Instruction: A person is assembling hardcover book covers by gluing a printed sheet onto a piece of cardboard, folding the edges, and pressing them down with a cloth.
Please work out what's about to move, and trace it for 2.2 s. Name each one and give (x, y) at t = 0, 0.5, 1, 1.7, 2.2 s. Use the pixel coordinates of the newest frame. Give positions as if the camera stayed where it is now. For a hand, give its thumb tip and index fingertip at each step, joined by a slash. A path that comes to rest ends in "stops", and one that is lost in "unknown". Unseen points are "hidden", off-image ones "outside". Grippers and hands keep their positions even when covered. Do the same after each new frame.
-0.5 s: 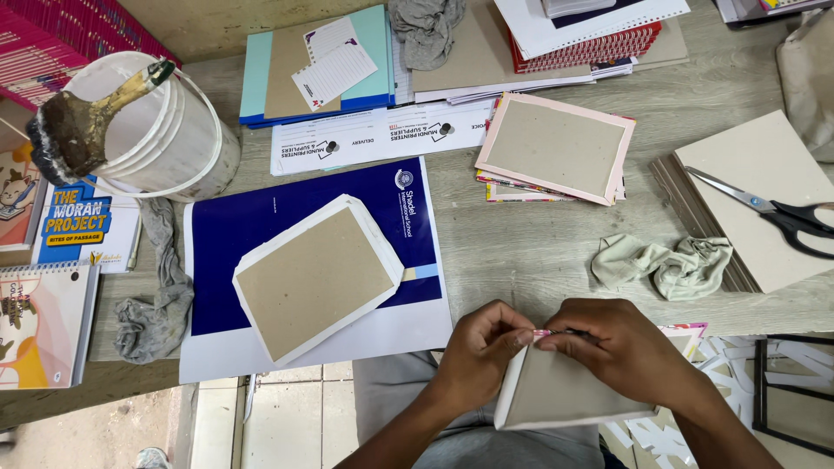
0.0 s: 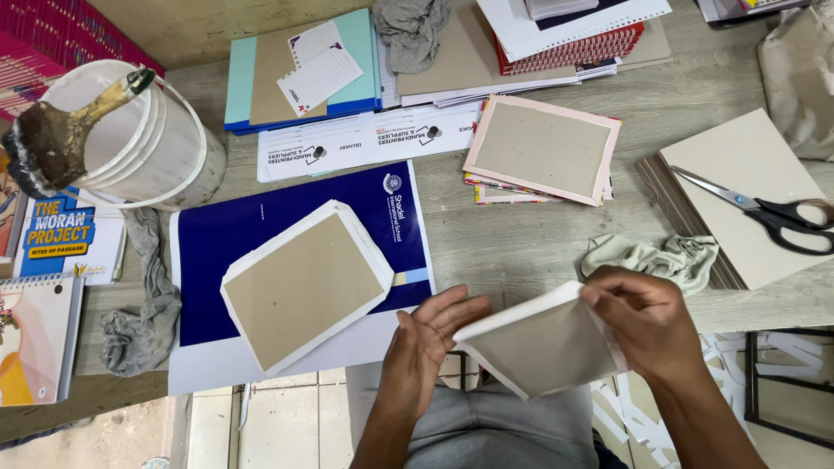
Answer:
cardboard cover with folded pink patterned paper edges: (543, 344) (512, 355) (478, 385) (488, 391) (492, 394)
left hand: (411, 316)/(472, 291) (485, 335)/(505, 317) (485, 350)/(501, 338) (470, 310)/(467, 337) (448, 324)/(434, 349)
right hand: (589, 293)/(585, 304) (546, 339)/(522, 297) (512, 333)/(511, 335) (523, 336)/(506, 301) (548, 340)/(545, 350)

